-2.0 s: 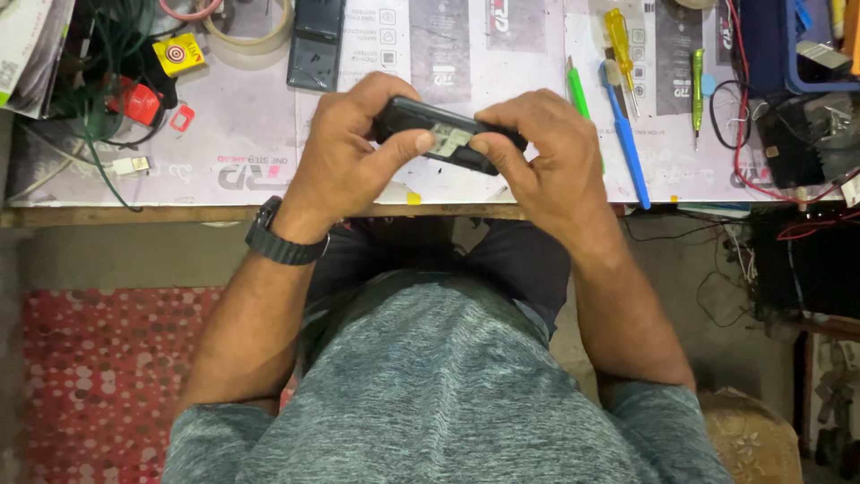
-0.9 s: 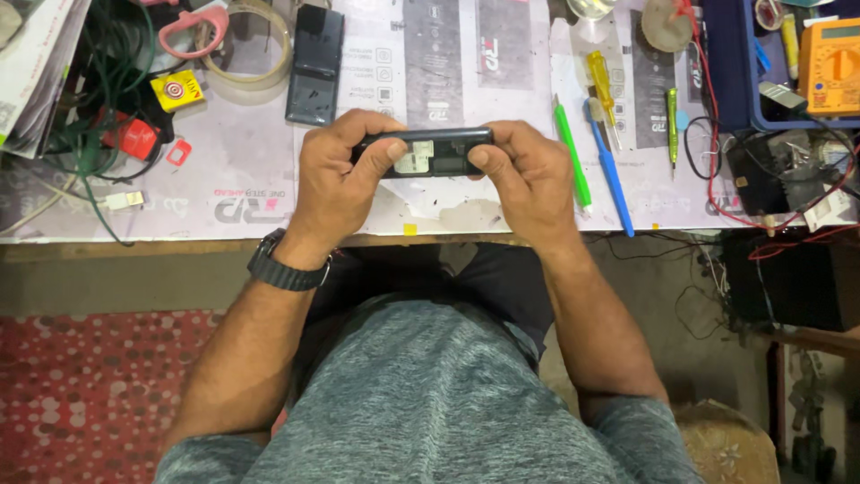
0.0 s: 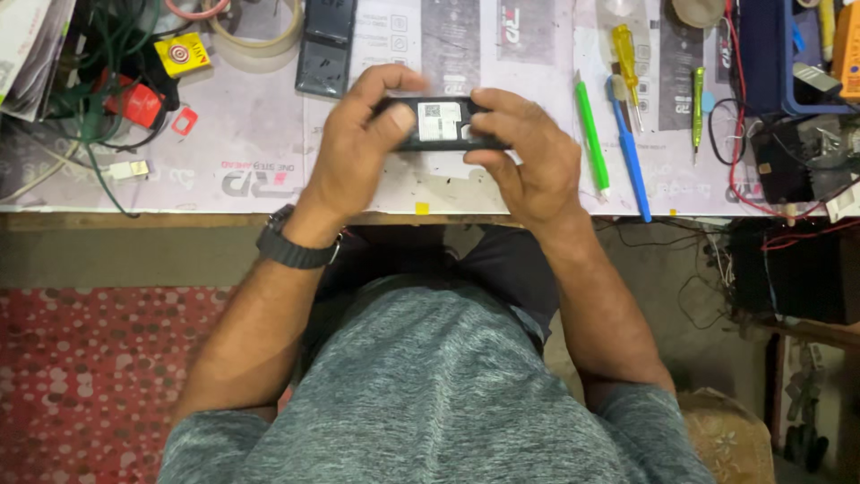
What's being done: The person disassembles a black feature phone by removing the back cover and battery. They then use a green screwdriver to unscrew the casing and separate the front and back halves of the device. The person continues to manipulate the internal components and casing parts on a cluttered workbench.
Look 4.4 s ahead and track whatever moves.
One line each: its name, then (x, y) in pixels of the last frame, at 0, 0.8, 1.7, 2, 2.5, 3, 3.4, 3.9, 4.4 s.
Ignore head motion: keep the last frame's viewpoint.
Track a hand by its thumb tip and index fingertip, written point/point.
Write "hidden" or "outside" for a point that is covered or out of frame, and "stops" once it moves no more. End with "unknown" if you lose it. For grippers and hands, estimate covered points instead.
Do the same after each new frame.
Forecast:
black feature phone: (437, 122) (449, 140) (474, 151) (469, 147) (454, 133) (452, 133) (437, 141) (426, 140) (426, 137)
left hand: (415, 110)/(424, 87) (452, 156)/(444, 131) (471, 155)/(460, 155) (473, 165)/(456, 127) (431, 136)/(414, 104) (422, 109)/(417, 125) (404, 101)/(406, 114) (412, 126)/(416, 119) (427, 138)/(425, 133)
right hand: (461, 150)/(480, 112) (467, 154)/(476, 125) (473, 166)/(483, 137) (480, 157)/(498, 128) (492, 154)/(503, 109) (500, 135)/(496, 117) (482, 128)/(466, 130) (455, 123)/(452, 138) (443, 126)/(441, 133)

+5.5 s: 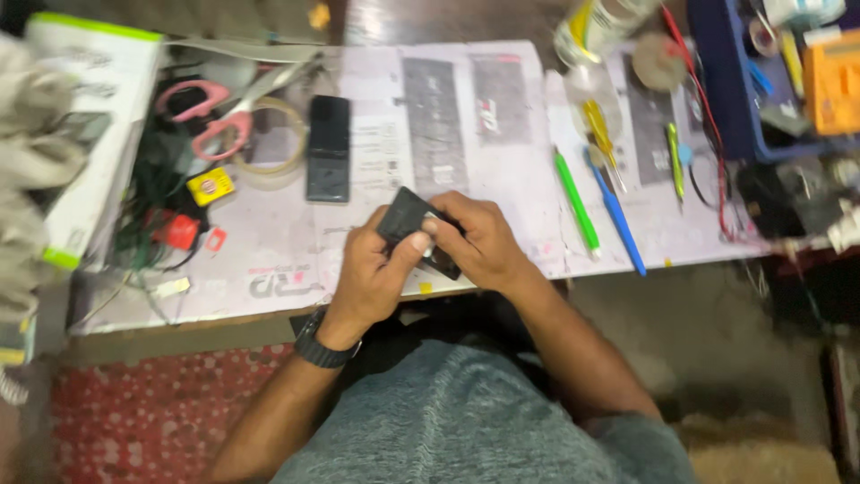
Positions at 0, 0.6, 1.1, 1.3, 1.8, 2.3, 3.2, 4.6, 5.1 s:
black feature phone: (421, 234) (392, 244) (397, 248) (396, 247) (425, 228) (432, 217) (433, 226) (264, 208) (270, 202)
black LYF phone battery: (329, 130) (329, 130) (329, 130) (329, 130) (329, 130) (329, 130) (329, 130) (319, 146) (399, 139)
left hand: (425, 234)/(426, 225) (379, 218)/(389, 201) (402, 237)/(408, 213) (397, 232)/(404, 213) (431, 242)/(410, 230) (393, 227)/(383, 219) (423, 237)/(403, 230) (235, 224)/(289, 173) (267, 215)/(303, 172)
right hand: (428, 224)/(427, 218) (406, 239)/(404, 231) (453, 223)/(480, 225) (647, 144)/(680, 132) (441, 229)/(440, 206) (465, 204)/(466, 187) (450, 222)/(454, 209) (335, 152)/(329, 121) unknown

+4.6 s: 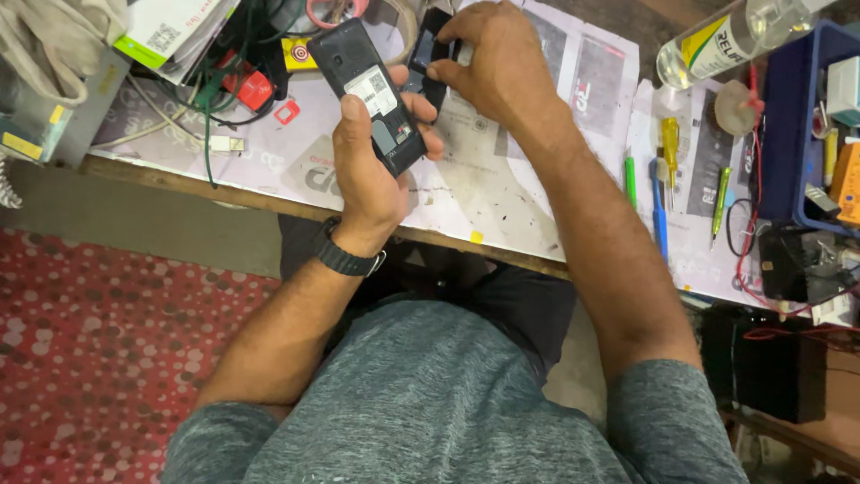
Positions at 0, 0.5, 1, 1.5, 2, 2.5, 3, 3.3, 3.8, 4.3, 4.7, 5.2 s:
black feature phone: (368, 97) (377, 93) (493, 157) (512, 155) (509, 155) (507, 154) (506, 160) (511, 160) (501, 167) (513, 200) (526, 207) (531, 197)
black LYF phone battery: (434, 56) (522, 91) (599, 122) stops
green precision screwdriver: (719, 207) (719, 207) (719, 207) (719, 207) (719, 207) (719, 207) (713, 157) (595, 168) (590, 205) (575, 199) (601, 199) (628, 187)
green utility knife: (630, 188) (630, 188) (630, 188) (619, 186) (638, 192) (642, 222) stops
left hand: (342, 99)/(400, 71) (378, 103)/(414, 75) (496, 158)/(492, 115) (509, 178)/(501, 145) (484, 155)/(478, 145) (489, 161)/(484, 148) (505, 189)/(494, 141) (514, 192)/(502, 131) (508, 201)/(494, 152) (524, 220)/(528, 194) (524, 221)/(530, 200) (498, 205)/(504, 188)

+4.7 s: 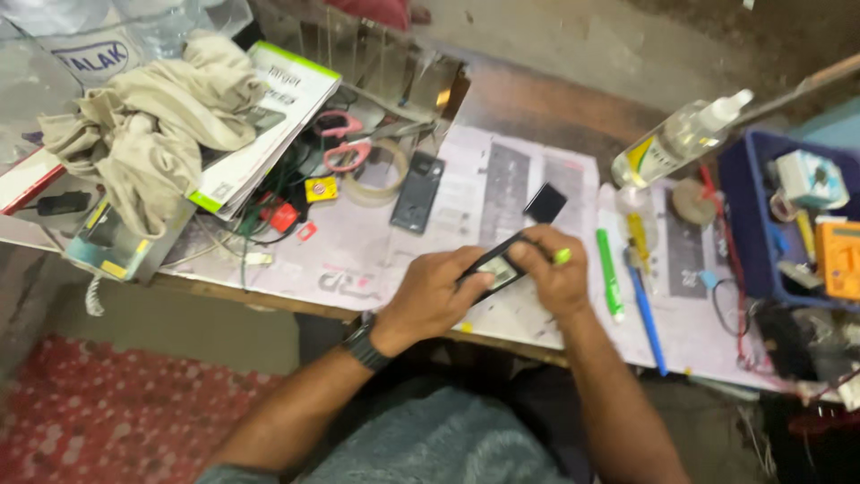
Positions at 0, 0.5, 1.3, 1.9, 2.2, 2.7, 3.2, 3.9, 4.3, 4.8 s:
black feature phone: (494, 269) (497, 261) (490, 259) (481, 256) (485, 258) (489, 254) (458, 249) (489, 270) (481, 258) (462, 236)
green precision screwdriver: (559, 258) (572, 249) (565, 277) (549, 271) (544, 287) (582, 245) (555, 254) (558, 247) (536, 246) (534, 271)
left hand: (488, 277)/(492, 261) (466, 266)/(471, 254) (455, 252)/(464, 239) (438, 247)/(454, 244) (440, 244)/(456, 246) (467, 274)/(465, 260) (457, 228)/(472, 224) (490, 236)/(487, 242) (461, 223)/(461, 239) (440, 207)/(454, 213)
right hand: (513, 248)/(516, 245) (532, 234)/(531, 226) (501, 275)/(520, 225) (487, 283)/(512, 227) (491, 288)/(516, 229) (533, 245)/(526, 216) (536, 266)/(548, 255) (509, 243)/(507, 243) (493, 260)/(484, 253) (491, 283)/(483, 258)

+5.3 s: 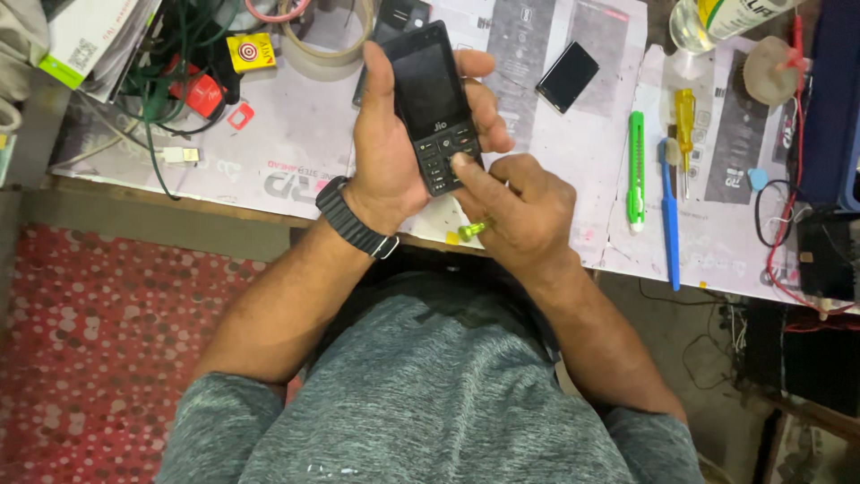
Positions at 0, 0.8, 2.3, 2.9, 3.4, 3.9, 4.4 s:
black feature phone: (433, 108) (445, 123) (432, 138) stops
green precision screwdriver: (478, 229) (488, 241) (401, 15) (390, 23) (407, 33) (408, 33) (409, 44)
left hand: (355, 55)/(481, 76) (378, 59)/(491, 89) (313, 97)/(305, 77) (330, 93)/(310, 66) (364, 110)/(342, 86) (357, 101)/(348, 101) (363, 104)/(344, 112)
right hand: (455, 190)/(459, 161) (449, 202)/(469, 183) (389, 18)/outside (380, 25)/outside (403, 27)/outside (405, 28)/outside (410, 38)/outside

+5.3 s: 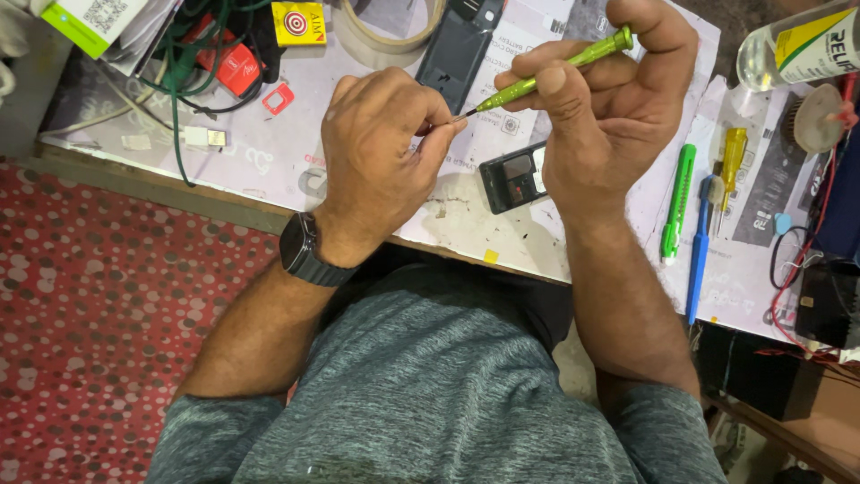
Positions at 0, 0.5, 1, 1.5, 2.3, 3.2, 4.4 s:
black feature phone: (535, 172) (535, 172) (535, 172) (535, 172) (535, 172) (552, 167) (550, 169)
green precision screwdriver: (550, 75) (549, 77) (550, 85) (555, 88) (551, 89) (680, 140) (663, 127)
left hand: (465, 119)/(439, 128) (467, 121)/(438, 130) (467, 125)/(436, 133) (468, 126)/(436, 134) (464, 127)/(439, 124) (513, 214)/(532, 164) (509, 215)/(527, 167)
right hand: (557, 70)/(612, 23) (555, 70)/(612, 26) (560, 83)/(621, 32) (566, 85)/(627, 37) (561, 79)/(627, 33) (682, 129)/(748, 123) (634, 127)/(705, 86)

